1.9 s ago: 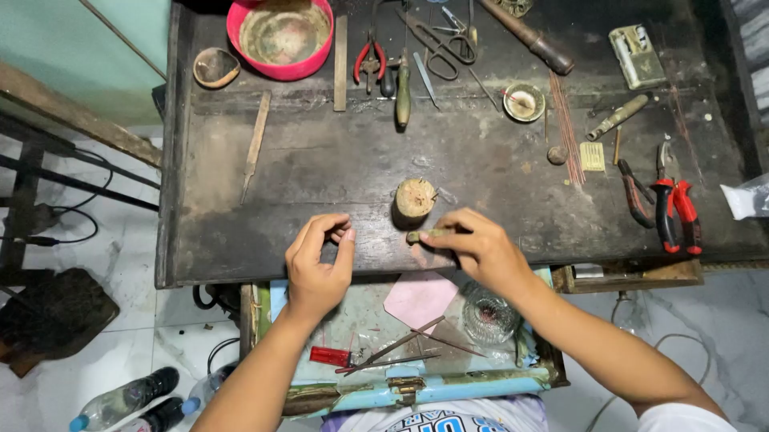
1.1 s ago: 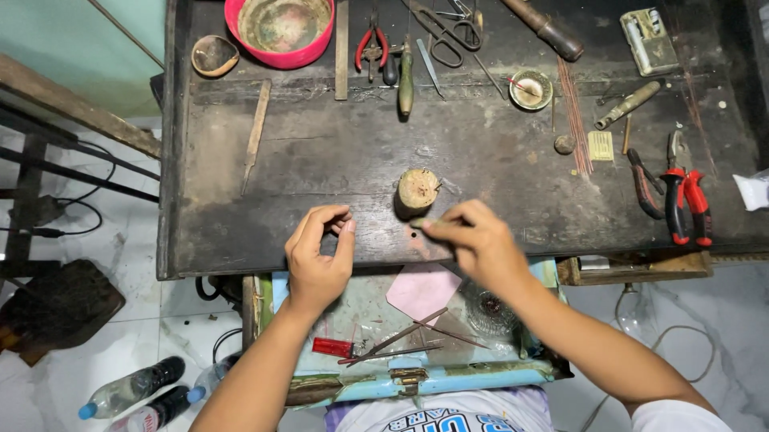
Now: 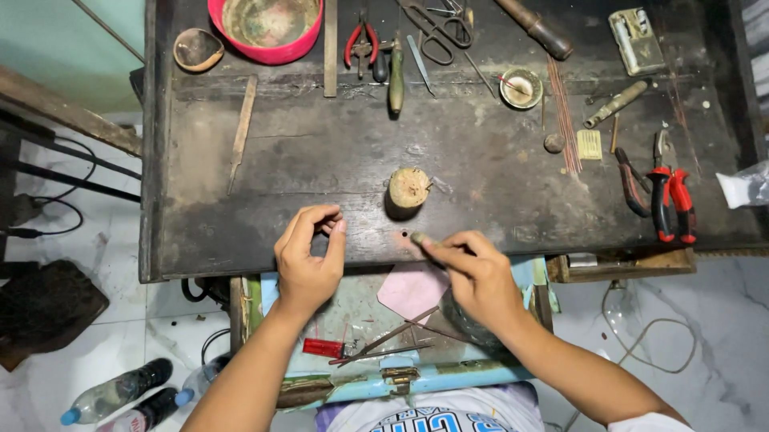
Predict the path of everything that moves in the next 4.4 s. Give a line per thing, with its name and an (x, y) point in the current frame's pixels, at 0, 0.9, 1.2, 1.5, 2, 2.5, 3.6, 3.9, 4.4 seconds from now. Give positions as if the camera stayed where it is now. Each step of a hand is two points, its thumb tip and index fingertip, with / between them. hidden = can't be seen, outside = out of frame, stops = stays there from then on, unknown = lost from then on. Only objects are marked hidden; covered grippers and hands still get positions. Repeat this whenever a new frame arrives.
small green rectangular block: (425, 244) (509, 209) (426, 247) (489, 206) (442, 224) (391, 245) (376, 237) (373, 235) (379, 255)
left hand: (340, 219)/(338, 209) (336, 219)/(335, 209) (338, 220)/(338, 210) (337, 220)/(337, 210) (335, 218)/(335, 209) (335, 218)/(334, 208) (382, 186)/(383, 190) (350, 246)/(364, 243) (364, 269)/(374, 268)
right hand: (447, 256)/(426, 251) (510, 227)/(509, 219) (433, 268)/(427, 260) (488, 220)/(488, 220) (455, 238)/(445, 237) (419, 254)/(397, 256) (468, 213)/(467, 201) (461, 216)/(459, 206) (472, 215)/(466, 205)

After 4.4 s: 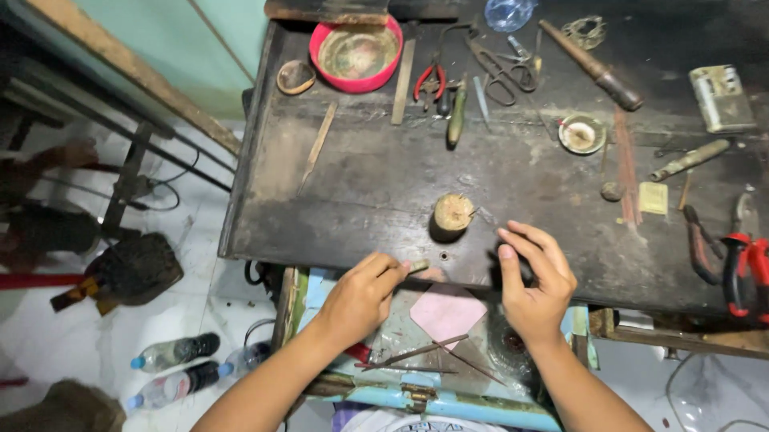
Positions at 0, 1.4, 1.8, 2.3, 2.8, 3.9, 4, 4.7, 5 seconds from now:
small green rectangular block: (415, 268) (459, 284) (457, 275) (509, 156) (460, 253) (427, 253) (434, 252) (503, 240) (428, 271)
left hand: (398, 277)/(408, 279) (445, 297)/(452, 290) (445, 287)/(453, 270) (410, 264)/(409, 244) (425, 282)/(429, 264) (417, 263)/(415, 261) (418, 274)/(426, 265) (401, 259)/(405, 244) (402, 259)/(405, 243)
right hand: (507, 243)/(502, 233) (488, 253)/(479, 227) (463, 275)/(454, 262) (509, 166)/(509, 161) (482, 269)/(465, 261) (447, 285)/(445, 259) (443, 289)/(439, 264) (506, 260)/(499, 248) (432, 292)/(428, 275)

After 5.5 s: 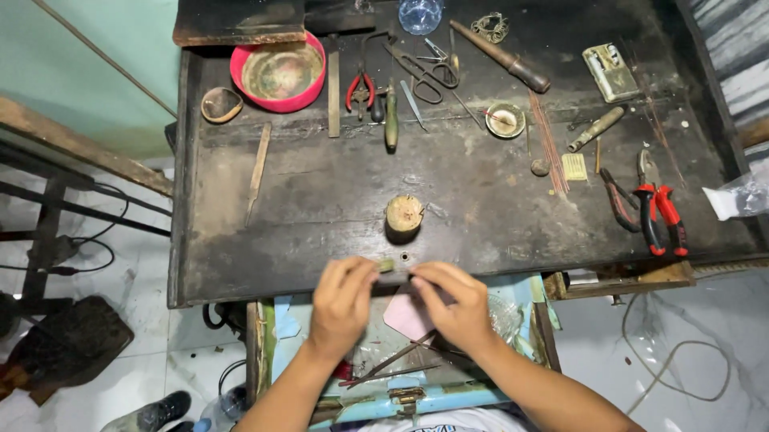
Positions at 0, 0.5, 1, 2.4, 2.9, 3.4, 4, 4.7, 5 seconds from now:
small green rectangular block: (382, 266) (419, 290) (403, 248) (319, 208) stops
left hand: (374, 274)/(374, 263) (409, 299)/(410, 287) (386, 262)/(392, 244) (364, 237)/(337, 202) (407, 233)/(399, 183) stops
right hand: (416, 279)/(413, 272) (442, 259)/(438, 237) (482, 242)/(454, 206) (377, 317)/(367, 303) (394, 286)/(378, 303) (389, 290)/(374, 301) (419, 285)/(408, 290) (428, 290)/(418, 288) (431, 287)/(423, 282)

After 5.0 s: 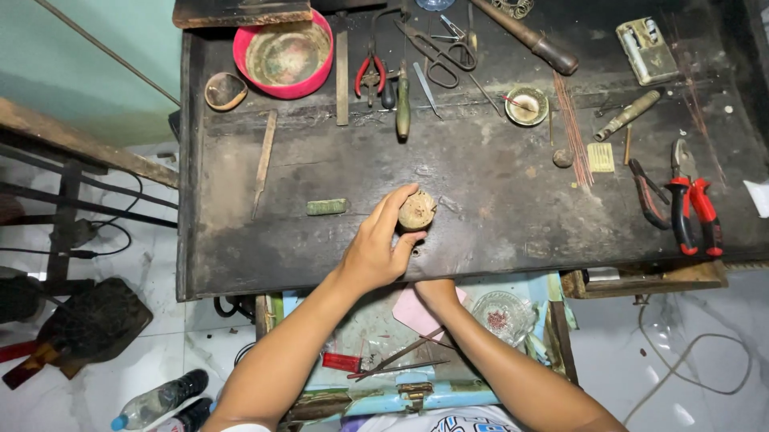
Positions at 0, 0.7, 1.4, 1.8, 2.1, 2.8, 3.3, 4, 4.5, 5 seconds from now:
small red-handled pliers: (370, 70) (370, 70) (374, 68) (380, 78) (341, 142) (431, 248) (426, 243) (423, 240) (426, 239) (430, 250)
left hand: (423, 231)/(414, 186) (424, 231)/(416, 188) (376, 104)/(385, 72) (354, 84)/(362, 70) (327, 152)/(337, 114) (424, 239)/(448, 245) (422, 225)/(440, 245) (421, 225)/(434, 246) (422, 230)/(439, 247) (426, 243)/(449, 254)
right hand: (445, 282)/(437, 276) (407, 272)/(402, 260) (410, 347)/(394, 348) (508, 346)/(491, 339) (554, 236)/(504, 188) (468, 197)/(421, 193) (458, 195)/(423, 193) (423, 198)/(419, 193) (424, 189)/(426, 192) (438, 187)/(434, 186)

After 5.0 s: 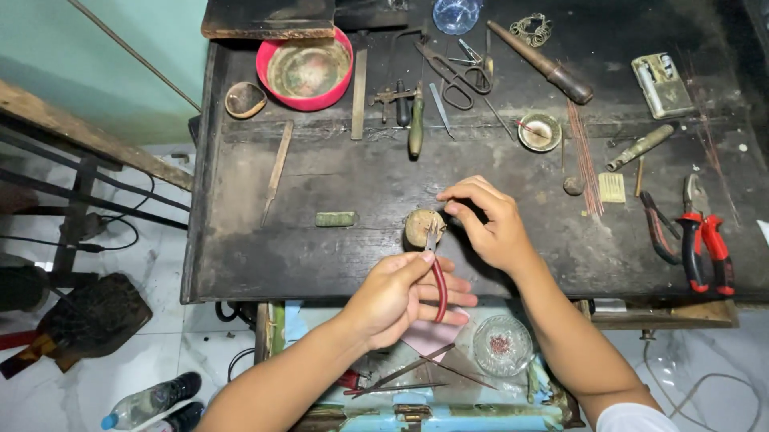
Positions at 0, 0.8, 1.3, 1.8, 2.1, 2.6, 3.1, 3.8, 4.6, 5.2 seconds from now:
small red-handled pliers: (434, 264) (438, 254) (439, 254) (441, 252) (440, 252) (436, 250) (421, 255) (334, 195) stops
left hand: (430, 257)/(453, 270) (435, 242)/(460, 260) (438, 245)/(460, 260) (437, 240)/(457, 258) (438, 240)/(461, 259) (440, 236)/(443, 257) (422, 243)/(441, 261) (331, 189)/(347, 185) (334, 194)/(349, 187) (330, 196)/(350, 181)
right hand: (446, 203)/(442, 201) (447, 206)/(438, 204) (447, 206)/(438, 205) (449, 207)/(438, 207) (445, 208)/(436, 206) (444, 206)/(437, 209) (481, 192)/(476, 199) (549, 177)/(551, 174) (532, 236)/(535, 227) (409, 312)/(404, 309)

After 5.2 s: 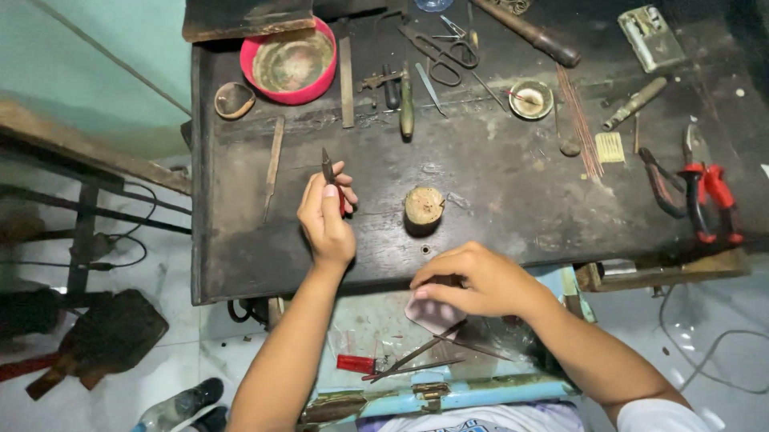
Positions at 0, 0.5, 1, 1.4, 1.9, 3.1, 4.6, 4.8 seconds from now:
small red-handled pliers: (333, 184) (324, 186) (315, 169) (354, 199) (443, 268) hidden hidden hidden
slim brown needle file: (417, 352) (417, 352) (417, 352) (417, 352) (417, 352) (417, 352) hidden (338, 199)
left hand: (327, 185)/(345, 168) (317, 191)/(333, 166) (323, 174)/(306, 149) (364, 195)/(345, 169) (456, 284)/(442, 262) (341, 202)/(348, 183) (433, 263)/(438, 244) (350, 211)/(363, 196)
right hand: (417, 291)/(412, 289) (477, 211)/(476, 203) (484, 198)/(491, 181) (492, 199)/(492, 186) (448, 256)/(452, 236) (493, 126)/(502, 130) (512, 320)/(514, 289) (507, 348)/(500, 298)

